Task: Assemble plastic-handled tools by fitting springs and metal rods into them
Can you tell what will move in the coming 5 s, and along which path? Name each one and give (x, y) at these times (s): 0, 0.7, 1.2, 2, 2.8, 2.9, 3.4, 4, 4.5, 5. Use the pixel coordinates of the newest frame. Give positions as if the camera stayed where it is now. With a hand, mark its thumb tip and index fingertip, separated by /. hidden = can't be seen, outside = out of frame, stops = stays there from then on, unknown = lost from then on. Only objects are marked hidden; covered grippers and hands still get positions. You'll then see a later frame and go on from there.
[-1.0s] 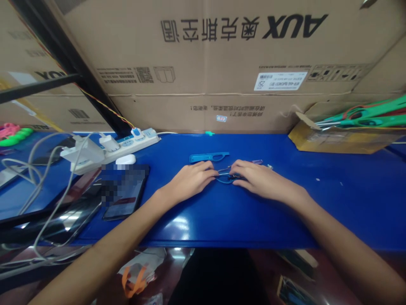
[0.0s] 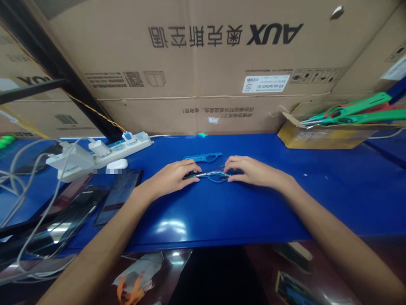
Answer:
left hand: (199, 179)/(201, 175) (206, 176)/(207, 175) (207, 178)/(210, 177) (206, 178)/(209, 178) (205, 177)/(208, 169) (205, 176)/(209, 163) (202, 167)/(206, 152) (201, 167)/(204, 159) (194, 158)/(195, 152) (206, 140)/(204, 138)
right hand: (226, 181)/(225, 176) (225, 182)/(224, 178) (226, 181)/(225, 178) (227, 182)/(224, 177) (272, 155)/(273, 154) (273, 155)/(275, 155) (305, 176)/(313, 175) (287, 172)/(296, 172) (268, 150)/(268, 152) (251, 151)/(248, 153)

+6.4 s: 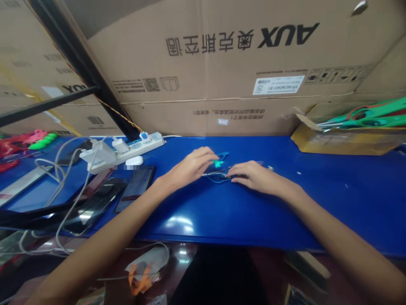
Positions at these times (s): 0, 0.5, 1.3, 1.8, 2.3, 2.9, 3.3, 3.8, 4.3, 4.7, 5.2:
small green plastic trigger: (218, 164) (217, 177) stops
small clear plastic cartridge: (270, 168) (270, 168) (270, 168) (270, 168) (270, 168) (270, 168) (270, 168) (270, 168) (257, 174) (239, 179) (219, 164)
left hand: (214, 163)/(222, 160) (215, 176)/(215, 177) (215, 174)/(210, 175) (217, 175)/(213, 175) (217, 175)/(214, 177) (217, 173)/(216, 173) (211, 169)/(212, 160) (210, 164)/(214, 162) (214, 167)/(216, 165) (235, 184)/(235, 173) (223, 169)/(218, 170)
right hand: (232, 180)/(224, 180) (229, 186)/(224, 183) (229, 190)/(226, 186) (229, 189)/(229, 190) (229, 189)/(229, 190) (223, 182)/(223, 179) (221, 185)/(218, 180) (277, 169)/(273, 161) (265, 175)/(268, 177) (245, 178)/(246, 180) (297, 171)/(303, 171)

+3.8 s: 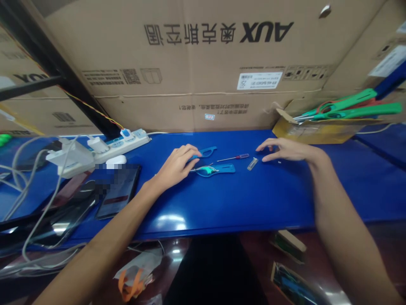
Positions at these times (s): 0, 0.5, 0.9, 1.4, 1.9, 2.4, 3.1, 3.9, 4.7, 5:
small clear plastic cartridge: (252, 164) (243, 166) (226, 171) (207, 159) (207, 160) (207, 163) (211, 164) (211, 157) (215, 202) (215, 196)
left hand: (198, 159)/(202, 157) (202, 161)/(204, 160) (223, 177)/(223, 166) (211, 163)/(206, 165) (214, 168)/(207, 163) (213, 166)/(207, 164) (213, 165)/(210, 167) (207, 159)/(209, 161) (200, 152)/(203, 152) (207, 162)/(207, 164)
right hand: (260, 160)/(257, 153) (250, 166)/(253, 168) (232, 170)/(233, 171) (277, 161)/(283, 160) (254, 152)/(260, 153) (216, 161)/(215, 159) (215, 163)/(217, 160) (221, 153)/(215, 148) (222, 200)/(211, 198) (218, 199)/(214, 198)

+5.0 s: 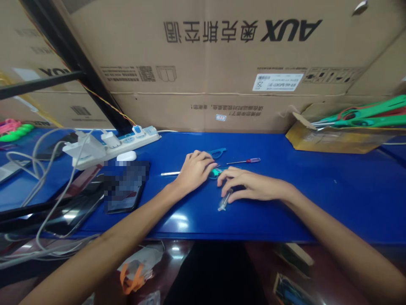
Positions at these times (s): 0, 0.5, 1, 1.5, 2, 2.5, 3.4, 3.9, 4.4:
small clear plastic cartridge: (225, 201) (230, 170) stops
left hand: (216, 164)/(216, 165) (215, 168)/(216, 170) (218, 169)/(219, 172) stops
right hand: (227, 203)/(223, 202) (234, 167)/(228, 173) (231, 168)/(230, 175) (232, 167)/(227, 170) stops

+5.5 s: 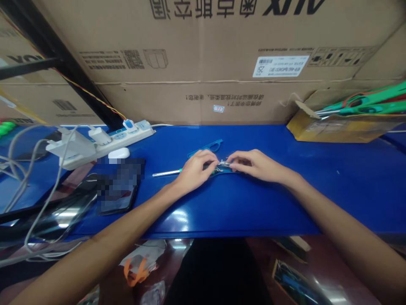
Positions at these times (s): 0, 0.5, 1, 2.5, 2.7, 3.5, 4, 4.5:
left hand: (218, 162)/(219, 168) (218, 162)/(220, 168) (218, 160)/(220, 166) (215, 161)/(215, 169) (215, 159)/(217, 166) (215, 161)/(216, 166) (219, 165)/(217, 168) (209, 174)/(212, 167)

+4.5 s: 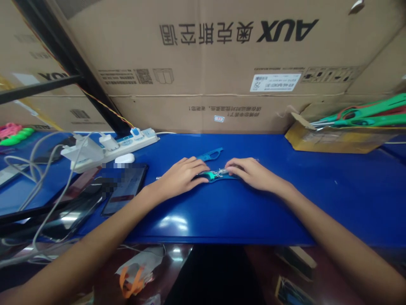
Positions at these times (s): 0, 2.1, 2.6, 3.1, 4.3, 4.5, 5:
blue plastic handle cover half: (209, 155) (208, 158) (191, 127) (199, 138) (217, 168) (216, 167) (210, 172)
left hand: (208, 181)/(212, 173) (208, 160)/(208, 156) (195, 137)/(194, 135) (206, 135)/(203, 146) (200, 174)/(202, 169) (199, 175)/(203, 164) (199, 173)/(199, 173)

